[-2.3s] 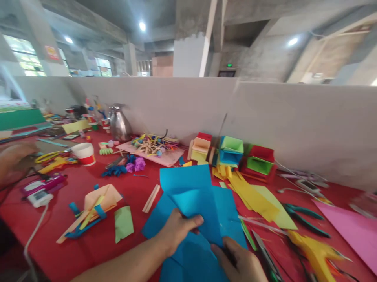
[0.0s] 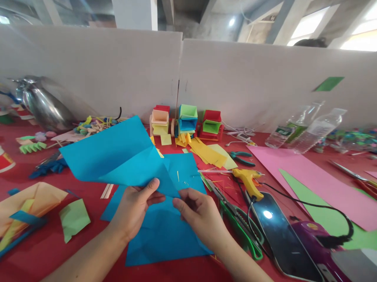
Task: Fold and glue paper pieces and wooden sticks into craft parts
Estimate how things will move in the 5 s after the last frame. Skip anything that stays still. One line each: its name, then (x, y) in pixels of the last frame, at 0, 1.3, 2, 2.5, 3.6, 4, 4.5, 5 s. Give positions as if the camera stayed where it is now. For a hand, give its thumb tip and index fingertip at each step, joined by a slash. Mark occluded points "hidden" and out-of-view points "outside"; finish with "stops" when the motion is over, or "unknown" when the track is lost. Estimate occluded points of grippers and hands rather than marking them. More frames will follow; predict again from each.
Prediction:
folded blue paper piece: (121, 158) (121, 162) (116, 161) (119, 161) (121, 162) (118, 163) (118, 162) (144, 165)
left hand: (160, 179)/(159, 184) (167, 185)/(171, 185) (165, 184)/(166, 187) (166, 184)/(167, 185) (166, 184)/(168, 187) (167, 185)/(167, 188) (168, 186)/(169, 190) (139, 161)/(141, 159)

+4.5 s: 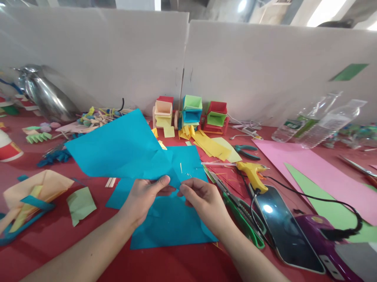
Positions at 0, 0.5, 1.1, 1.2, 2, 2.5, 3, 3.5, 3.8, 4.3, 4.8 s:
folded blue paper piece: (123, 151) (148, 155) (171, 172) (172, 173) (172, 178) (173, 174) (176, 180) stops
left hand: (172, 176)/(172, 180) (143, 151)/(145, 150) (167, 165)/(165, 174) (169, 167)/(167, 176) (147, 159)/(143, 169) (166, 170)/(170, 171) (172, 178)/(174, 172) (175, 178)/(176, 183) (125, 147)/(128, 162) (164, 169)/(170, 171) (165, 171)/(169, 174)
right hand: (179, 185)/(180, 194) (179, 184)/(186, 195) (185, 175)/(191, 189) (187, 173)/(196, 188) (190, 175)/(202, 189) (188, 176)/(199, 191) (186, 175)/(197, 189) (180, 178)/(191, 194) (189, 174)/(201, 189) (190, 174)/(201, 189) (192, 172)/(200, 188)

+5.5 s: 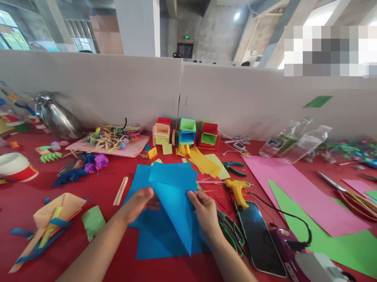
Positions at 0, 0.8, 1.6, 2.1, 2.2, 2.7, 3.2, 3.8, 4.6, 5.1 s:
folded blue paper piece: (175, 197) (164, 197) (171, 205) (174, 209) (174, 210) (175, 208) (173, 207) (171, 204) (171, 207) (171, 192)
left hand: (153, 187)/(162, 193) (151, 187)/(153, 174) (172, 226)/(174, 202) (172, 226)/(175, 201) (172, 226)/(175, 201) (175, 233)/(176, 201) (157, 213)/(161, 191) (146, 205)/(149, 189) (150, 198)/(141, 182) (161, 187)/(157, 181)
right hand: (189, 191)/(196, 205) (161, 222)/(157, 215) (183, 250)/(175, 237) (191, 245)/(183, 233) (194, 245)/(185, 233) (180, 256)/(175, 239) (179, 256)/(175, 241) (181, 255)/(175, 241) (184, 243)/(180, 246) (177, 207)/(178, 197)

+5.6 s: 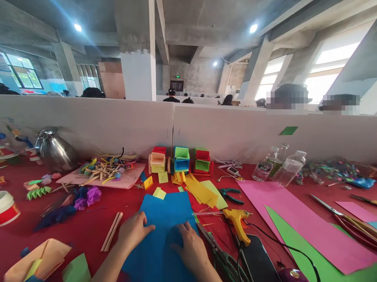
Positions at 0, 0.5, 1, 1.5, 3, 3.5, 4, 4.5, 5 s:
folded blue paper piece: (164, 229) (162, 229) (163, 234) (164, 243) (170, 235) (168, 228) (166, 230) (162, 235) (158, 234)
left hand: (152, 225)/(145, 225) (149, 210)/(148, 209) (138, 205)/(140, 204) (146, 209)/(147, 209) (146, 209)/(146, 214) (155, 215)/(156, 221) (155, 215)/(152, 226) (145, 225)/(151, 225) (133, 250)/(154, 240)
right hand: (176, 246)/(174, 229) (175, 245)/(174, 229) (174, 245)/(174, 230) (173, 245)/(173, 230) (177, 225)/(176, 219) (178, 225)/(179, 232) (178, 226)/(172, 224) (188, 231)/(177, 227) (176, 250)/(166, 238)

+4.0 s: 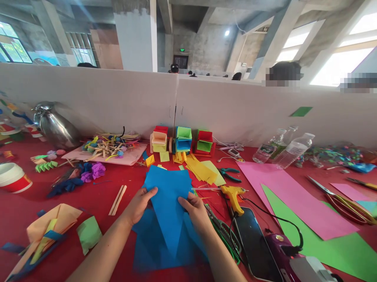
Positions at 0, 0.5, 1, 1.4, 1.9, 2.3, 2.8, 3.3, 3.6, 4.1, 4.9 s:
folded blue paper piece: (168, 200) (165, 203) (161, 204) (160, 195) stops
left hand: (159, 187)/(155, 196) (149, 195)/(155, 195) (139, 215)/(158, 208) (147, 224)/(149, 216) (146, 203)/(137, 209) (146, 202)/(136, 207) (166, 230)/(170, 206) unknown
right hand: (180, 197)/(174, 196) (189, 201)/(179, 198) (177, 216)/(168, 207) (171, 207)/(171, 206) (174, 202)/(177, 207) (175, 207)/(179, 211) (175, 207)/(179, 210) (176, 207)/(180, 210) stops

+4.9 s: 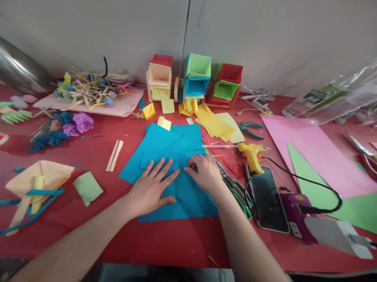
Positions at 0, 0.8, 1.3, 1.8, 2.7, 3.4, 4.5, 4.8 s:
folded blue paper piece: (165, 153) (165, 152) (166, 153) (166, 154) (167, 159) (169, 166) (171, 160) (177, 166)
left hand: (176, 199)/(180, 171) (179, 199)/(181, 171) (183, 200)/(179, 171) (178, 200)/(171, 169) (179, 199)/(172, 168) (161, 190)/(154, 166) (169, 163)/(171, 160) (175, 164)/(174, 164)
right hand: (186, 168)/(189, 168) (183, 167)/(189, 167) (183, 166)/(190, 167) (183, 167)/(190, 167) (186, 166)/(189, 151) (189, 185)/(179, 171) (234, 191)/(232, 179) (210, 182)/(215, 166)

